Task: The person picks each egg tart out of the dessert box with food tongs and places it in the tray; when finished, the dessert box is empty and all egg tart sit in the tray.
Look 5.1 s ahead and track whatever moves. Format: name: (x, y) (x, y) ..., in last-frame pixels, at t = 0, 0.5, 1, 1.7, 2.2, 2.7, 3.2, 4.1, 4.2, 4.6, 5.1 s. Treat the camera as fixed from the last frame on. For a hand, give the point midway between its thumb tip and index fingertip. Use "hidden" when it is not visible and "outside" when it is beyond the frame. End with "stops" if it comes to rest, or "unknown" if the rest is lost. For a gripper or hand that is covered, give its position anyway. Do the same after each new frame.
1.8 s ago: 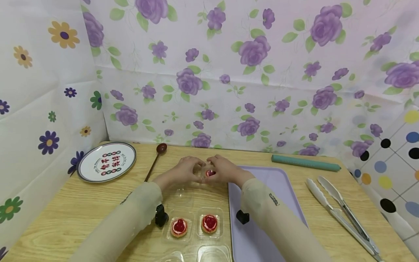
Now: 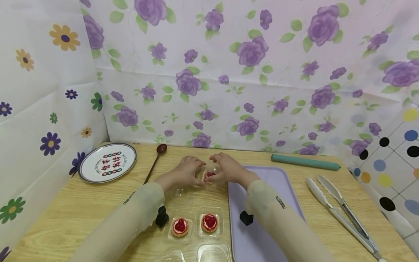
clear plastic hinged dessert box: (209, 172) (210, 171) (211, 171) (212, 180) (211, 182) (211, 186) stops
left hand: (204, 173) (205, 172) (205, 166) (208, 181) (209, 185) (206, 190) (206, 191) (204, 187) (203, 185) (194, 175) (181, 177)
right hand: (206, 167) (208, 164) (215, 166) (217, 177) (218, 179) (216, 189) (216, 190) (217, 189) (217, 188) (225, 184) (247, 186)

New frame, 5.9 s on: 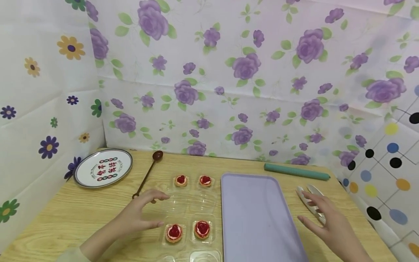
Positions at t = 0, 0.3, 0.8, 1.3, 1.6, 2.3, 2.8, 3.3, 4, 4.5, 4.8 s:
metal tongs with white tips: (321, 212) (321, 212) (329, 214) (330, 215) (332, 216) (334, 210) (318, 205) (268, 211) (227, 228) (216, 229) (214, 229)
left hand: (166, 207) (164, 218) (163, 225) (166, 227) stops
right hand: (294, 202) (310, 202) (318, 204) (321, 209) (320, 210) (322, 205) (310, 200) (268, 206) (223, 222) (212, 224) (209, 226)

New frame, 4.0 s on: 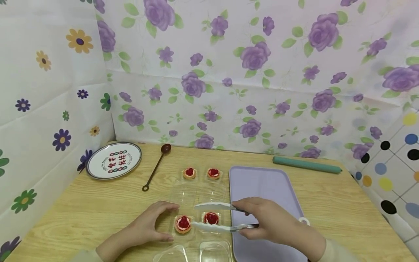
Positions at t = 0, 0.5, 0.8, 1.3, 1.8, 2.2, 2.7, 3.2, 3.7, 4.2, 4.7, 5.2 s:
metal tongs with white tips: (239, 219) (226, 221) (225, 220) (224, 222) (228, 212) (247, 201) (273, 198) (287, 203) (290, 209) (294, 210) (290, 215) (277, 220)
egg tart with red topping: (183, 224) (183, 224) (183, 224) (182, 227) (186, 212) (204, 195) (230, 188) (250, 192) (253, 198) stops
right hand: (233, 214) (221, 217) (218, 218) (215, 218) (222, 209) (241, 198) (266, 197) (281, 201) (283, 207) (287, 206) (283, 211) (270, 216)

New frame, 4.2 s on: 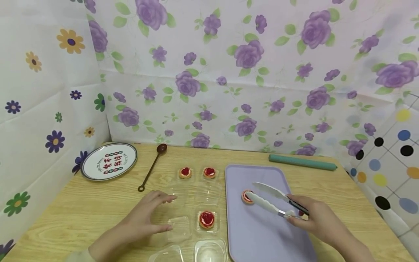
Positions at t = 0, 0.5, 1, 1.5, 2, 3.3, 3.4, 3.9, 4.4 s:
metal tongs with white tips: (288, 207) (284, 213) (270, 218) (248, 224) (246, 225) (245, 224) (245, 224) (248, 221) (270, 208)
egg tart with red topping: (207, 219) (207, 219) (207, 219) (207, 219) (207, 219) (208, 220) (208, 220) (209, 216) (228, 197)
left hand: (173, 209) (191, 208) (200, 212) (200, 216) stops
right hand: (281, 204) (278, 209) (264, 214) (243, 221) (242, 222) (240, 221) (240, 221) (243, 218) (265, 207)

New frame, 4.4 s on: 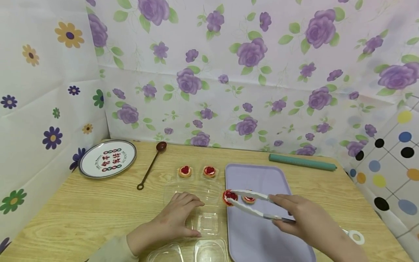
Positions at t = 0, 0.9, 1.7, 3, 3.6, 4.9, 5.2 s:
metal tongs with white tips: (272, 209) (308, 212) (306, 214) (270, 177) (233, 172) (212, 171) (211, 171)
egg tart with red topping: (230, 197) (269, 197) (267, 201) stops
left hand: (201, 216) (201, 217) (202, 218) (179, 164) (175, 165) (178, 168) (178, 169)
right hand: (266, 207) (303, 211) (300, 211) (264, 176) (229, 170) (206, 170) (206, 169)

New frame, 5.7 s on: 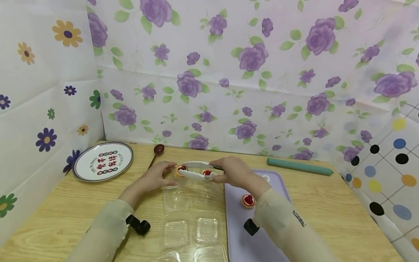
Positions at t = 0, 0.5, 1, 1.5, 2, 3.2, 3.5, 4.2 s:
metal tongs with white tips: (213, 172) (232, 174) (266, 193) (283, 218) (288, 227) (280, 203) (269, 191) (249, 178)
egg tart with red topping: (181, 170) (195, 170) (223, 188) (242, 210) (248, 220) stops
left hand: (176, 172) (176, 172) (175, 171) (175, 172) (175, 172) (187, 165) (195, 165) (204, 169)
right hand: (208, 171) (228, 173) (259, 192) (278, 215) (283, 225) (275, 200) (265, 187) (245, 176)

